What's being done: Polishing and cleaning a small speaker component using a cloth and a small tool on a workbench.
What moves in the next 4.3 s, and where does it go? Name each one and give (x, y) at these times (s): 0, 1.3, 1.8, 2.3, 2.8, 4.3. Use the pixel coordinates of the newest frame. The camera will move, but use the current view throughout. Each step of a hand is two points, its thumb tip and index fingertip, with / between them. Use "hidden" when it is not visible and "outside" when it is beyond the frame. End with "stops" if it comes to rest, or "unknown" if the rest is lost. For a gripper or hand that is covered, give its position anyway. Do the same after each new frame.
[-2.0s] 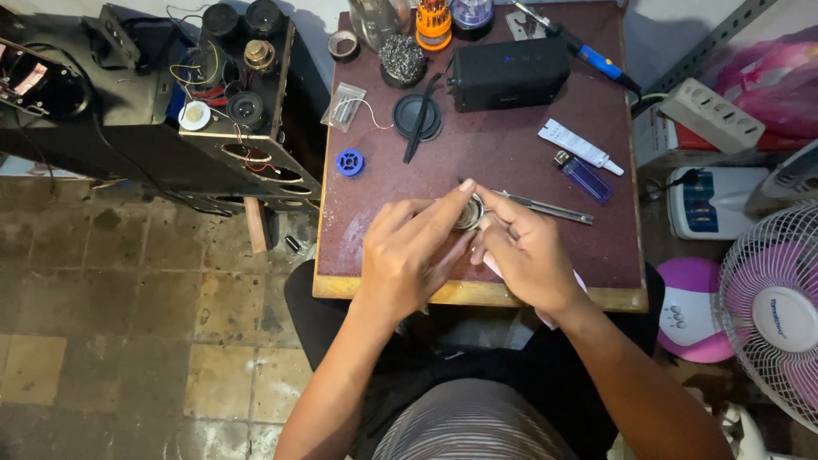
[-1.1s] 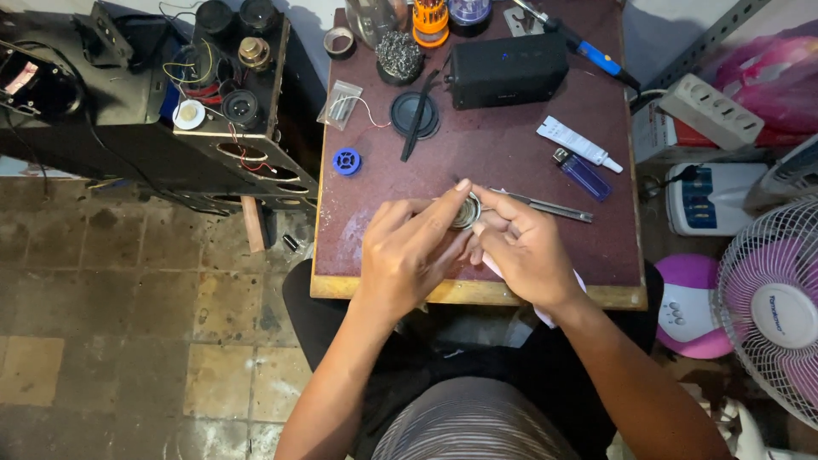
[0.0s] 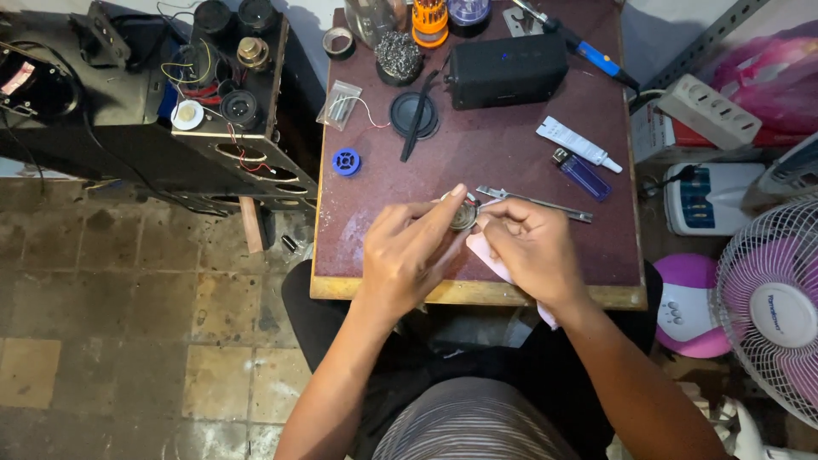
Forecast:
left hand: (462, 226)/(462, 196) (465, 228)/(462, 193) (461, 229)/(450, 187) (460, 226)/(444, 180) (458, 230)/(452, 192) (460, 240)/(463, 198)

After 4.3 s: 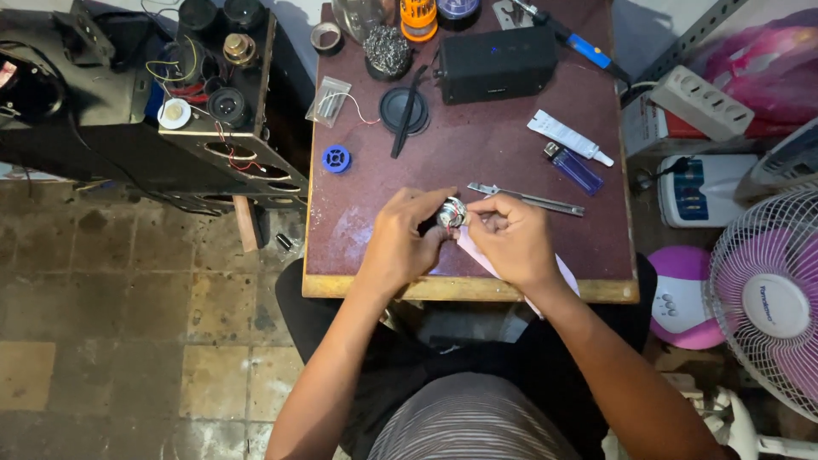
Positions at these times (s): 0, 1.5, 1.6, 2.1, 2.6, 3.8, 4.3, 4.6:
left hand: (451, 235)/(454, 192) (458, 232)/(462, 195) (460, 231)/(462, 196) (450, 231)/(462, 193) (454, 229)/(464, 194) (454, 225)/(456, 177) (447, 225)/(424, 152) (457, 228)/(405, 150)
right hand: (470, 215)/(467, 205) (475, 214)/(463, 208) (476, 213)/(464, 206) (480, 198)/(471, 200) (471, 215)/(465, 208) (476, 211)/(464, 207) (462, 211)/(457, 200) (475, 207)/(465, 195)

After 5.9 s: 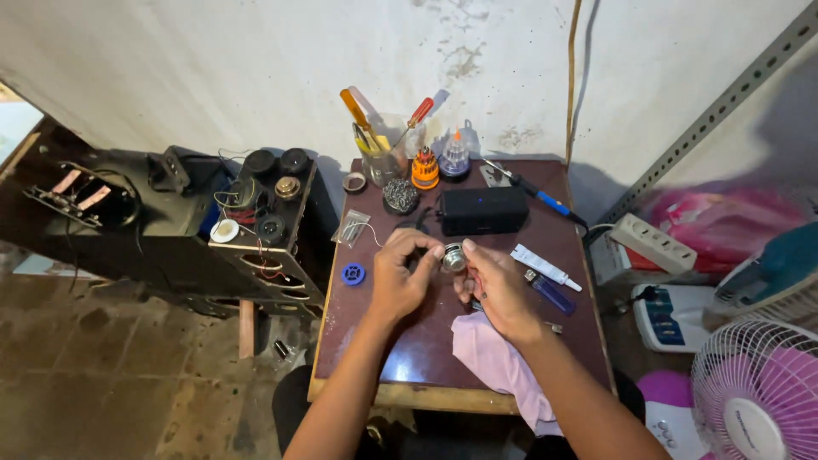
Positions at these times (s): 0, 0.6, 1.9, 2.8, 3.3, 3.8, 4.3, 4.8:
small round speaker driver: (454, 258) (458, 266) (462, 267) (460, 263) (464, 270) (465, 269) (463, 270) (473, 263)
left hand: (440, 247)/(439, 252) (436, 250)/(437, 261) (440, 251)/(443, 254) (434, 245)/(437, 252) (474, 286)/(446, 257) (472, 283)/(448, 259) (474, 292)/(447, 259) (417, 266)/(433, 249)
right hand: (464, 246)/(455, 262) (470, 250)/(455, 264) (467, 253)/(457, 249) (475, 257)/(461, 243) (487, 272)/(463, 237) stops

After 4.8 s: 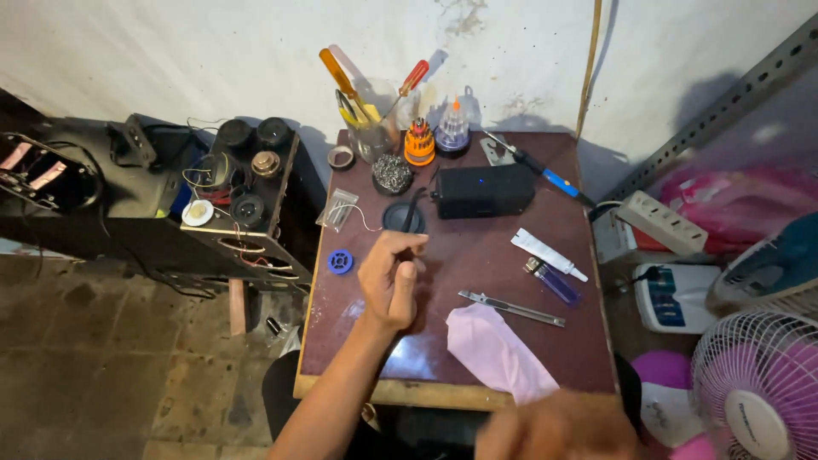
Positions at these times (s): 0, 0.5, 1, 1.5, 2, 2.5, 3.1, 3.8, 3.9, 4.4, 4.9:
small round speaker driver: (470, 257) (480, 248) (469, 254) (468, 257) (455, 255) (439, 242) (444, 254) (456, 264) stops
slim metal utility knife: (513, 308) (513, 308) (513, 308) (513, 308) (513, 308) (480, 301) (481, 280) (540, 228) (538, 226) (507, 232) (493, 242)
left hand: (405, 265)/(424, 243) (446, 282)/(437, 253) (465, 288)/(451, 262) (464, 286)/(451, 263) (467, 268)/(466, 231) (452, 258)/(451, 217) (454, 270)/(458, 225) (469, 288)/(473, 246) (471, 288)/(475, 247) stops

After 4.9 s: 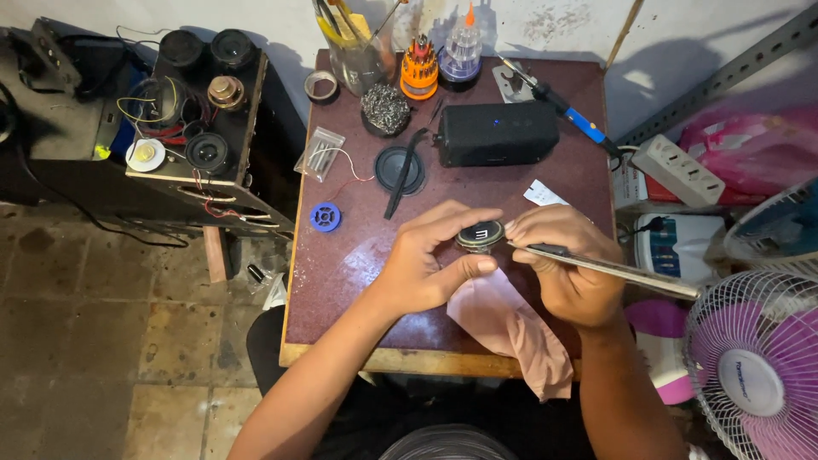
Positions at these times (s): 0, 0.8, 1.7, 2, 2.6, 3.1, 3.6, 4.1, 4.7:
slim metal utility knife: (603, 267) (615, 255) (618, 241) (618, 229) (647, 239) (619, 277) (608, 284) (601, 288) (595, 270)
right hand: (508, 246)/(516, 240) (520, 243)/(523, 238) (520, 246)/(521, 241) (525, 248)/(522, 243) (548, 247)/(544, 239) (523, 254)/(523, 250) (520, 255)/(518, 250) (514, 248)/(511, 253) (509, 242)/(505, 247)

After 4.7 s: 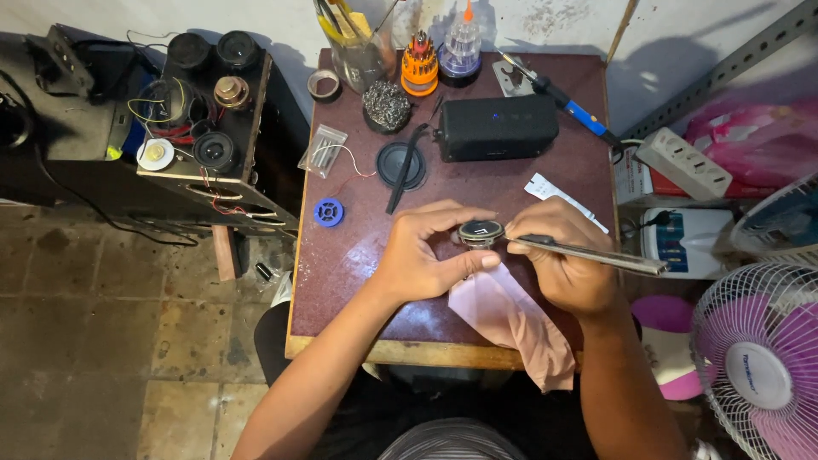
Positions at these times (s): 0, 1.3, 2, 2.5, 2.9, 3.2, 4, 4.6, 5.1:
small round speaker driver: (481, 233) (481, 233) (477, 231) (428, 193) (405, 183) (400, 173) (412, 173) (413, 169) (412, 181)
slim metal utility knife: (585, 253) (634, 214) (632, 220) (555, 257) (527, 249) (496, 262) (513, 223) stops
left hand: (500, 259)/(495, 218) (501, 257)/(498, 213) (494, 258)/(495, 208) (409, 191)/(442, 153) (386, 178)/(414, 150) (376, 168)/(406, 139) (415, 174)/(403, 146) (434, 189)/(410, 148) (398, 182)/(424, 182)
right hand: (506, 231)/(502, 236) (542, 232)/(536, 229) (542, 226)/(538, 221) (506, 231)/(498, 221) (526, 241)/(491, 219) (510, 290)/(492, 214) (489, 229)/(486, 224) (486, 236)/(481, 231) (490, 228)/(490, 203)

